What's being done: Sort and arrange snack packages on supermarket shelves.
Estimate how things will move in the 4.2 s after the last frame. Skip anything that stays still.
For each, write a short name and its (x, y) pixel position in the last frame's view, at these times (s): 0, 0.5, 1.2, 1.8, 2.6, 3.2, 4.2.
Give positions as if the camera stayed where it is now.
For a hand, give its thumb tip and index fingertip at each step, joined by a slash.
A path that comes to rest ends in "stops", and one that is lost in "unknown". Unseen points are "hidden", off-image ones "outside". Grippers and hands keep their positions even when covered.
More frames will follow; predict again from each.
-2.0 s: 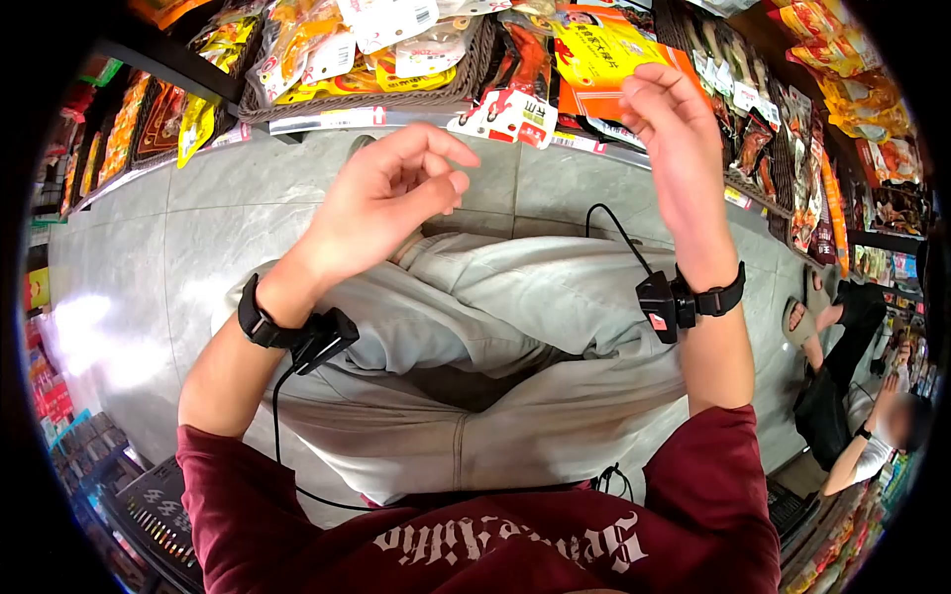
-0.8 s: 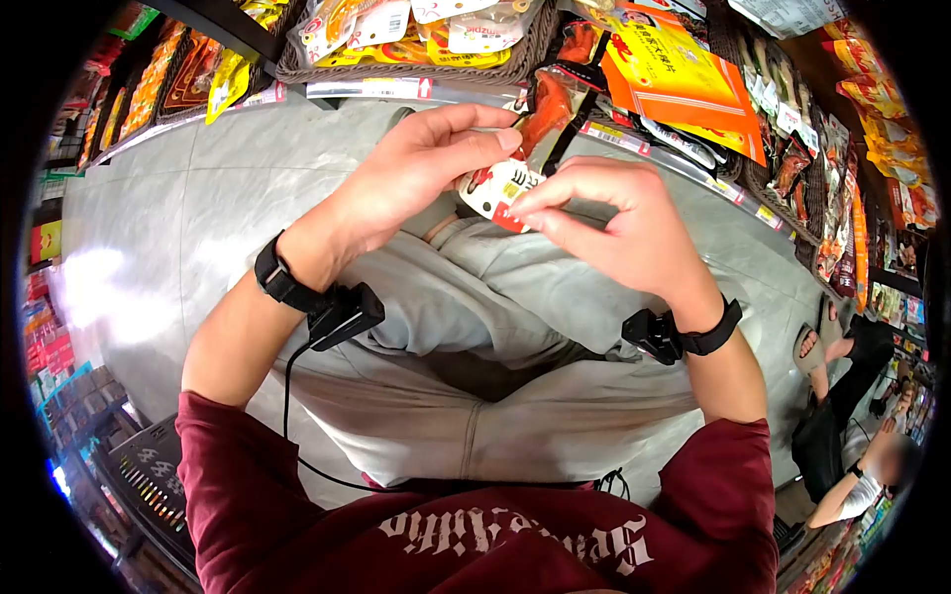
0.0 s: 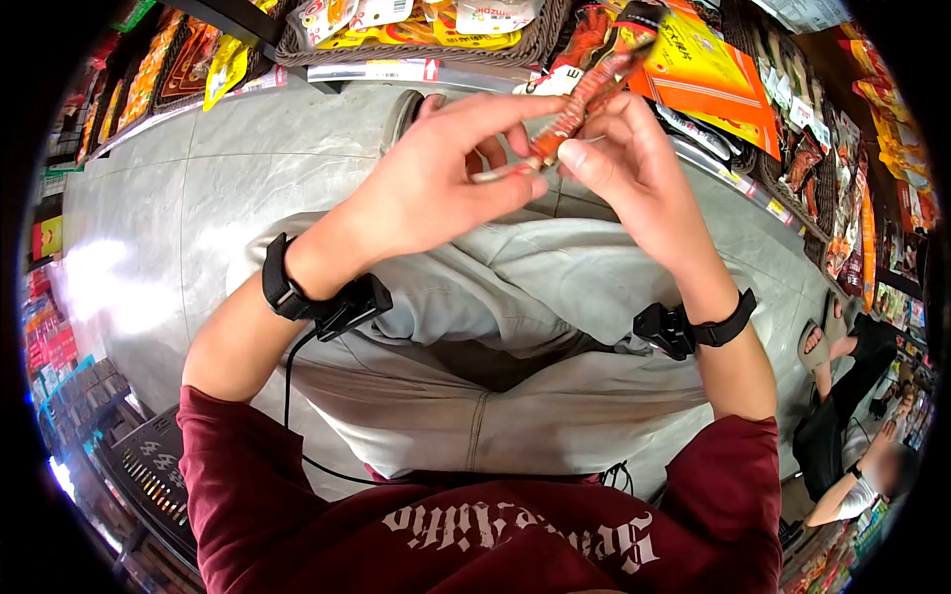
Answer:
red meat snack pack with white label: (582, 104) (599, 124) (556, 116) (665, 78) hidden hidden hidden
red meat snack pack with white label: (582, 42) (582, 42) (582, 42) hidden hidden (571, 41) (615, 164)
left hand: (527, 181)/(543, 110) (524, 159)/(527, 106) (536, 161)/(545, 127) (637, 189)/(678, 77) (657, 115)/(688, 65) (534, 125)/(540, 78) (593, 210)/(609, 145)
right hand: (562, 159)/(571, 116) (553, 171)/(548, 157) (573, 143)/(566, 104) (663, 106)/(641, 74) (753, 98)/(725, 73) (584, 132)/(592, 84) (601, 220)/(600, 208)

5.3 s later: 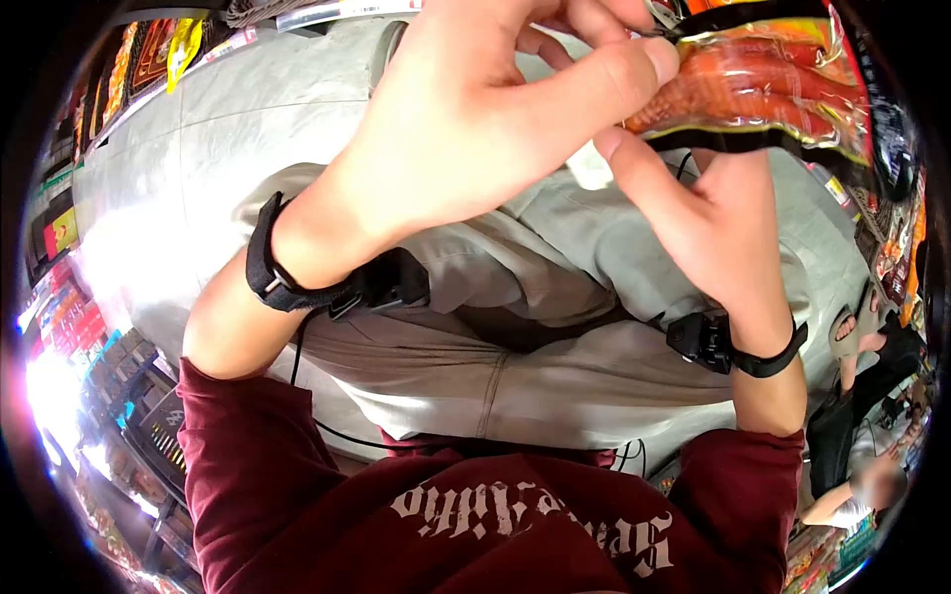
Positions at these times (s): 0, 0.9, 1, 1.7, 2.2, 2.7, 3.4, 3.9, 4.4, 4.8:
red meat snack pack with white label: (731, 86) (683, 55) (682, 52) (643, 56) (595, 62) (708, 66) hidden hidden hidden hidden
left hand: (661, 261)/(678, 217) (640, 219)/(648, 164) (639, 211)/(649, 161) (661, 244)/(606, 196) (652, 184)/(583, 98) (647, 218)/(626, 141) (656, 133)/(686, 45) (641, 150)/(674, 118) (531, 48)/(549, 27) (526, 46)/(541, 29)
right hand: (612, 144)/(613, 106) (688, 174)/(733, 99) (684, 173)/(719, 100) (641, 178)/(635, 131) (586, 306)/(619, 211) (695, 214)/(723, 131) unknown

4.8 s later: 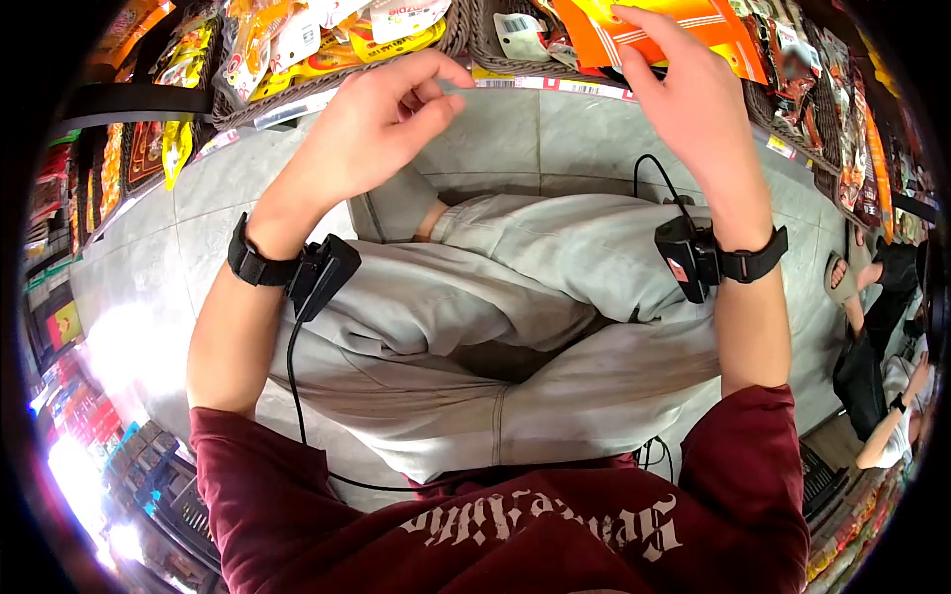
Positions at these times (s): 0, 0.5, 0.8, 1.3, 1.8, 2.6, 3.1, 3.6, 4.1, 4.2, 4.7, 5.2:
yellow and orange snack bag: (661, 24) (620, 31) (561, 84) (470, 33) (426, 8) (544, 12) (619, 9) outside outside hidden hidden hidden
left hand: (451, 110)/(461, 93) (478, 76)/(494, 68) (466, 71)/(490, 74) (399, 43)/(416, 6) (406, 58)/(421, 25) (410, 76)/(396, 27) (557, 59)/outside unknown
right hand: (626, 101)/(632, 58) (607, 87)/(590, 66) (498, 202)/(482, 188) (522, 139)/(512, 122) (525, 127)/(584, 9) (690, 38)/outside outside (765, 1)/outside (810, 6)/outside unknown

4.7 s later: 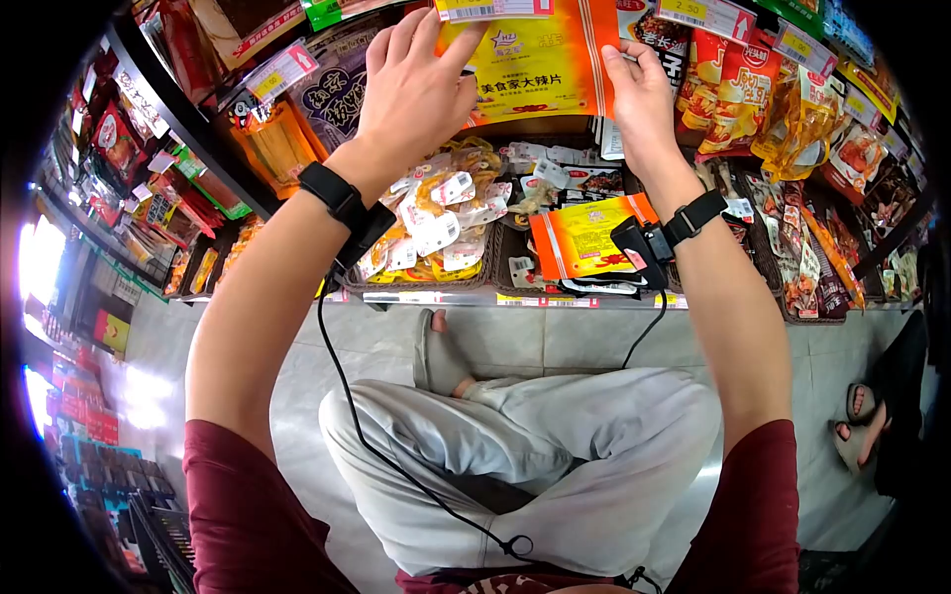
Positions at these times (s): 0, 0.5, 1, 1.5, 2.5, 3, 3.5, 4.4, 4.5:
yellow and orange snack bag: (520, 62) (506, 60) (515, 57) (520, 71) (529, 79) (526, 76) (489, 91) stops
yellow and orange snack bag: (591, 235) (591, 235) (591, 235) (591, 235) (591, 235) (591, 235) (591, 235) (550, 226) (547, 224)
left hand: (454, 91)/(464, 38) (456, 110)/(441, 43) (477, 113)/(478, 29) (493, 115)/(477, 49) (505, 123)/(480, 49) (505, 104)/(478, 43) (472, 290)/(483, 261) (453, 291)/(459, 274) (455, 291)/(460, 277)
right hand: (606, 51)/(601, 49) (602, 46)/(603, 41) (621, 50)/(622, 48) (617, 61)/(611, 50) (617, 54)/(608, 47) (600, 88)/(606, 84) (600, 232)/(607, 217) (608, 256)/(610, 235) (607, 252)/(608, 235)

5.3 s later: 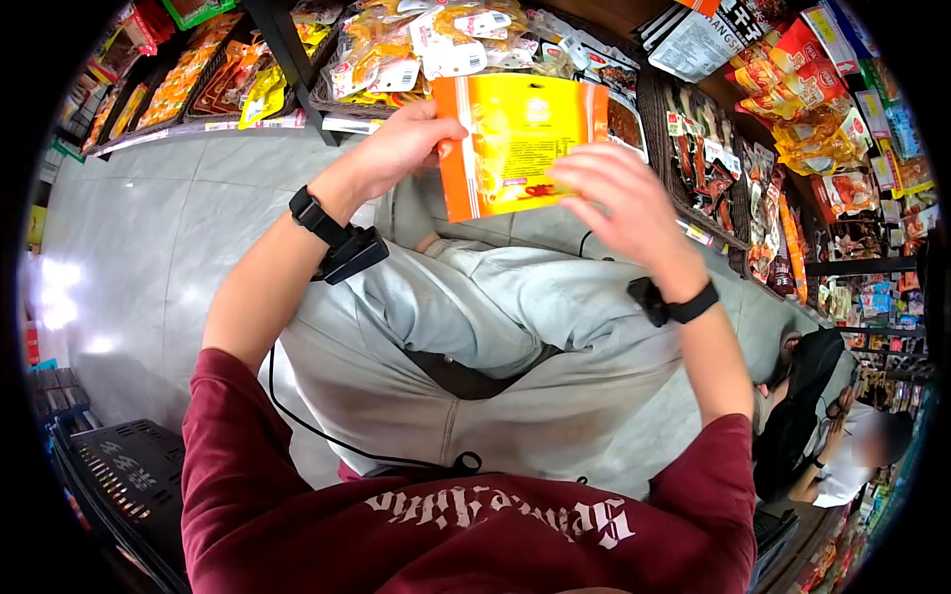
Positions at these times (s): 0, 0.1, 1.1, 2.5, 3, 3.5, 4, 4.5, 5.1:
yellow and orange snack bag: (520, 146) (508, 136) (478, 129) (466, 128) (444, 178) (533, 97) (579, 69) outside outside
left hand: (469, 123)/(476, 129) (468, 121)/(474, 119) (469, 121)/(477, 112) (443, 94)/(458, 92) (487, 121)/(528, 141) (439, 73)/(476, 91) (479, 106)/(476, 71) outside outside
right hand: (571, 194)/(562, 182) (651, 181)/(646, 170) (644, 258)/(642, 269) (606, 205)/(568, 138) (502, 216)/(491, 160) (586, 124)/(577, 111) (625, 120)/(636, 97) outside outside

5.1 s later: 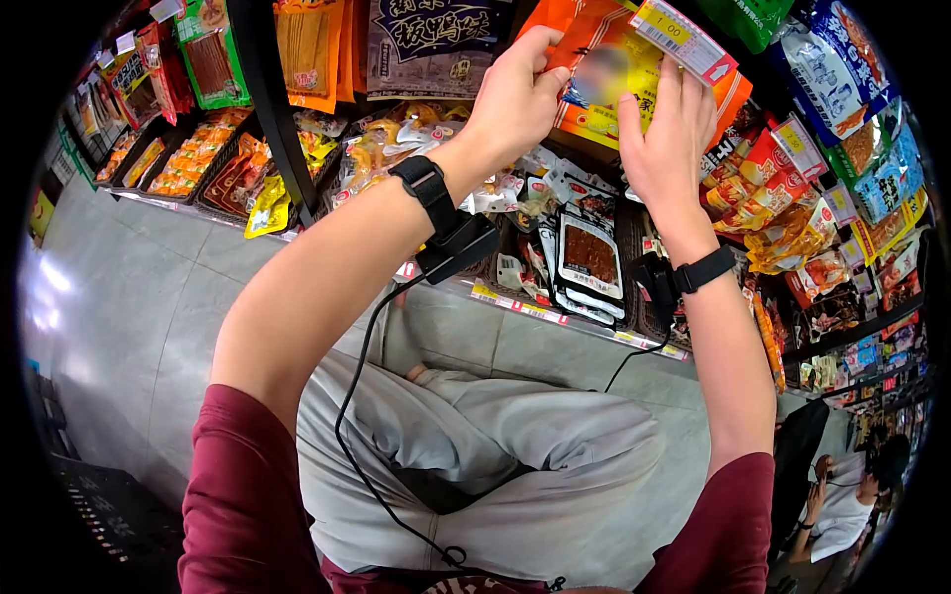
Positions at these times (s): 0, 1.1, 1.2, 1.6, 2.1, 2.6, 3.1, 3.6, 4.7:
stack of black and white dried tofu packets: (590, 254) (590, 254) (590, 254) (590, 254) (590, 254) (590, 254) (590, 254) (591, 246) (552, 274)
left hand: (566, 76)/(564, 55) (513, 136)/(505, 99) (420, 226)/(418, 208) (315, 533)/(298, 485) (325, 530)/(316, 494) (341, 541)/(309, 546) (302, 493)/(279, 489) (487, 321)/(471, 317) (499, 273)/(493, 275)
right hand: (624, 94)/(666, 52) (620, 132)/(640, 93) (618, 193)/(623, 156) (578, 286)/(572, 275) (570, 291)/(564, 281) (568, 289)/(560, 281) (609, 268)/(606, 259) (582, 288)/(602, 256) (563, 313)/(559, 272)

